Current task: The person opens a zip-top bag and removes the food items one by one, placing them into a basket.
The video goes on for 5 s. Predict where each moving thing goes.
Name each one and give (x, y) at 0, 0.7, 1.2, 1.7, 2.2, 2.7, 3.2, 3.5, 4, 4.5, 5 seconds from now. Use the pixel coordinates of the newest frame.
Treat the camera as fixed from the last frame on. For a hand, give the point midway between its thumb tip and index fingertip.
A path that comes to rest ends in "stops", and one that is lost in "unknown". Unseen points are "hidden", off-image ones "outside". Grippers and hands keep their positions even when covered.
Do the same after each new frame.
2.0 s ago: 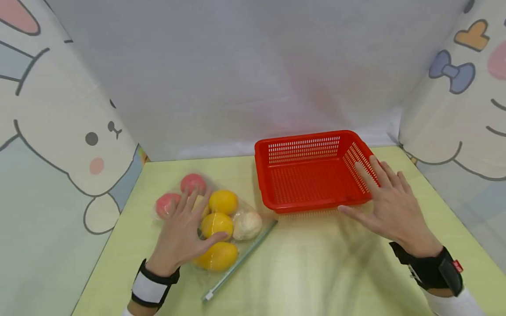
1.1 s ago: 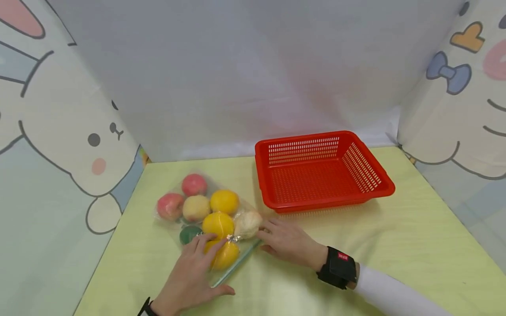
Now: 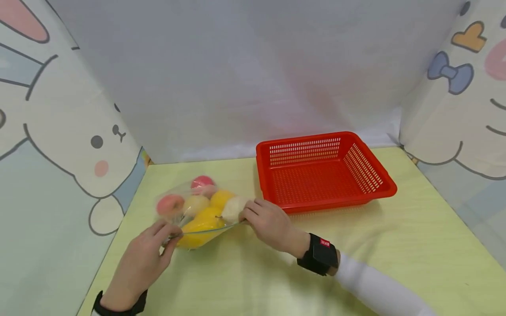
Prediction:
clear zip-top bag: (204, 213) (205, 208) (210, 204) (208, 206) (207, 209) (212, 207) (216, 206) (217, 206) (219, 205) (218, 206) (215, 206)
yellow mango: (197, 233) (192, 215) (196, 211) (192, 217) (195, 217) (199, 215) (200, 215) (199, 214) stops
yellow lemon: (210, 218) (212, 210) (217, 208) hidden hidden hidden (223, 212) stops
yellow lemon: (222, 200) (221, 195) (227, 197) hidden hidden hidden (229, 199) (231, 198) (232, 197) (230, 199) (229, 200)
left hand: (185, 239) (170, 208) (178, 199) (182, 198) (185, 199) (183, 197) (182, 197) (180, 197) (177, 195) (176, 196) (181, 196)
right hand: (245, 222) (246, 199) (239, 200) (186, 202) (194, 200) (212, 200) (238, 203) (249, 202) (270, 198) (276, 198) (236, 206)

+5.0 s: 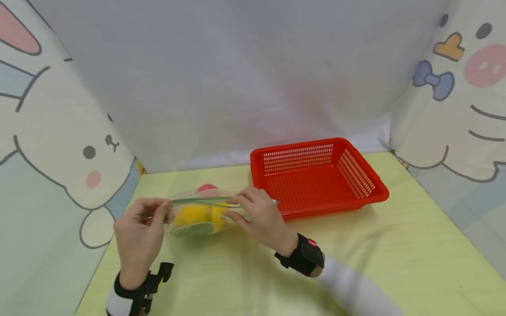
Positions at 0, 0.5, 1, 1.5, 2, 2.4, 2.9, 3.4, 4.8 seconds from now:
clear zip-top bag: (210, 212) (206, 214) (208, 220) (214, 224) (214, 223) (219, 224) (221, 224) (218, 226) (221, 229)
yellow mango: (192, 217) (194, 225) (204, 236) (204, 236) (204, 236) (204, 236) (204, 236) (209, 233) (238, 235)
yellow lemon: (215, 217) (216, 220) (220, 232) stops
left hand: (175, 203) (185, 213) (211, 209) (217, 230) (215, 217) (203, 199) stops
right hand: (231, 212) (231, 211) (233, 218) (233, 223) (237, 227) (246, 246) (244, 258) (216, 233) (250, 230)

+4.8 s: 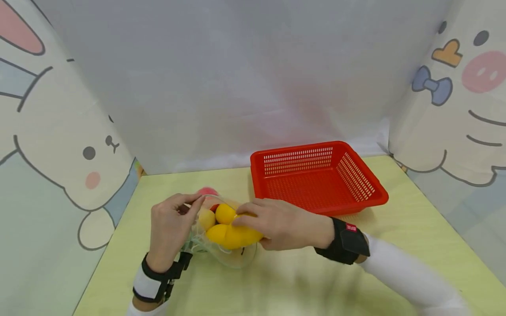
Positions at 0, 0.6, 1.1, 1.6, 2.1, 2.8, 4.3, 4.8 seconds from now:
yellow mango: (242, 234) (278, 187) (276, 177) (282, 180) stops
white bun: (245, 226) (245, 226) (245, 226) (245, 226) (245, 226) hidden hidden (259, 214)
right hand: (250, 231) (285, 190) (281, 180) (280, 175) (260, 181) (236, 240) (227, 227) (259, 210)

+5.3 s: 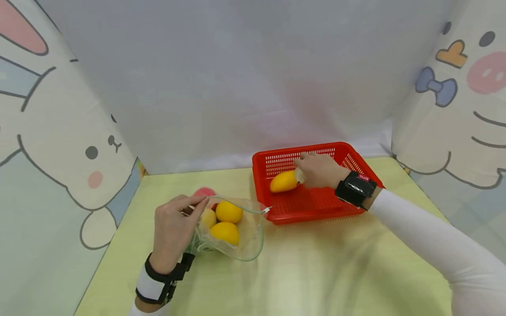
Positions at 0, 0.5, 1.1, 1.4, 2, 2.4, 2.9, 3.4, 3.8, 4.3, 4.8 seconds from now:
white bun: (301, 175) (309, 176) (309, 182) stops
yellow lemon: (225, 233) (225, 233) (225, 233) (225, 233) (225, 233) (220, 230) (218, 232) (222, 234) (244, 232) (302, 173) (325, 163)
right hand: (303, 177) (312, 176) (307, 174) (290, 178) (243, 232) (225, 234) (225, 238) (224, 233) (248, 228) (302, 178) (327, 165)

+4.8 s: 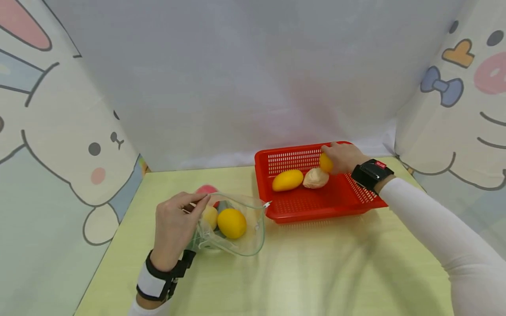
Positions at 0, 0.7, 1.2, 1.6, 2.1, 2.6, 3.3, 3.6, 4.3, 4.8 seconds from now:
yellow lemon: (328, 162) (326, 170) (332, 177) stops
yellow lemon: (232, 223) (232, 223) (232, 223) (232, 223) (228, 223) (225, 225) (228, 226) (239, 230) (286, 192) (287, 196)
right hand: (329, 164) (329, 173) (312, 162) (274, 184) (230, 233) (227, 226) (230, 231) (238, 235) (285, 196) (287, 198)

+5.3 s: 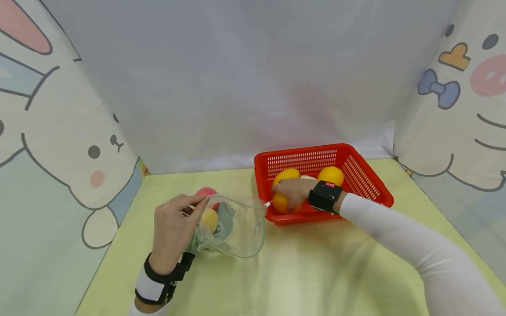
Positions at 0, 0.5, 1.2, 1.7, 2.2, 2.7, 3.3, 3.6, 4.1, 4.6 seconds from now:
pale yellow peach: (210, 219) (210, 219) (210, 219) (209, 217) (209, 214) (208, 212) (239, 228) (273, 212) (311, 186) (310, 197)
right hand: (286, 206) (270, 190) (222, 228) (210, 216) (210, 214) (209, 219) (242, 237) (275, 219) (312, 191) (307, 198)

